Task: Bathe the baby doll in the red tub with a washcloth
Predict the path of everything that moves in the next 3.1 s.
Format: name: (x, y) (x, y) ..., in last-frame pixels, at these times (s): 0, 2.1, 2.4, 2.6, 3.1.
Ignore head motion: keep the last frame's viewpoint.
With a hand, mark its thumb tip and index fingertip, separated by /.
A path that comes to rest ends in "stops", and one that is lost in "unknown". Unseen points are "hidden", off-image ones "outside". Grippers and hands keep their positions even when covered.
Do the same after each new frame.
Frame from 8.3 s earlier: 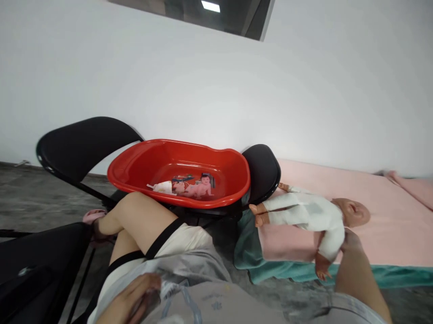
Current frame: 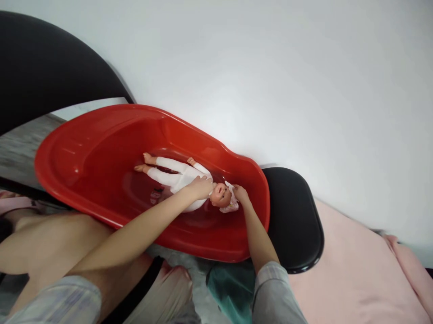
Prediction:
white and pink washcloth: (231, 200) (227, 204) (227, 207) (227, 212) (223, 217)
left hand: (210, 194)/(214, 188) (216, 199)/(222, 190) (216, 199)/(222, 190) (216, 200)/(222, 187) (217, 199)/(223, 186)
right hand: (232, 188)/(230, 188) (232, 199)/(230, 196) (232, 201)/(230, 198) (235, 204)/(229, 196) (234, 212)/(232, 210)

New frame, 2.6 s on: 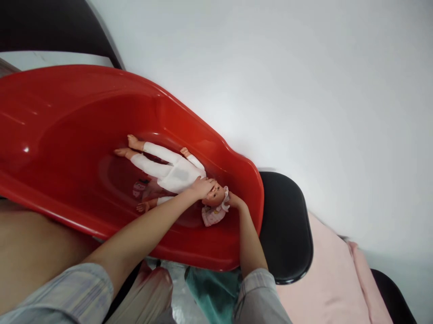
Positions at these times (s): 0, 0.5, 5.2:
white and pink washcloth: (216, 212) (212, 217) (196, 209)
left hand: (208, 198)/(215, 186) (208, 198)/(217, 184) (188, 214)/(192, 209)
right hand: (226, 204)/(220, 195) (225, 213)/(222, 211) (208, 210)/(205, 211)

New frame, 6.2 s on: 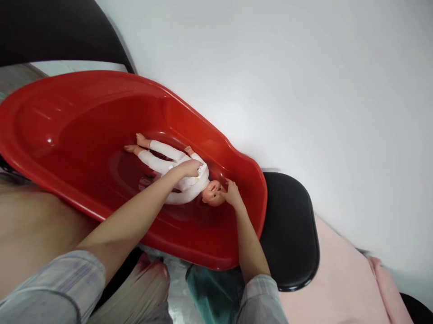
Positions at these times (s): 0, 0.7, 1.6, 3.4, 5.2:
white and pink washcloth: (198, 175) (211, 179) (207, 193) hidden (209, 179)
left hand: (195, 173)/(201, 169) (213, 187)/(211, 181) (206, 196)/(209, 190) unknown
right hand: (216, 192)/(223, 180) (201, 200)/(219, 180) stops

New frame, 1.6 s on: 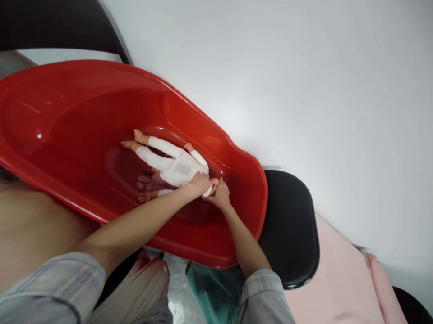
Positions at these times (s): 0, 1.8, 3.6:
white and pink washcloth: (206, 190) hidden (209, 176)

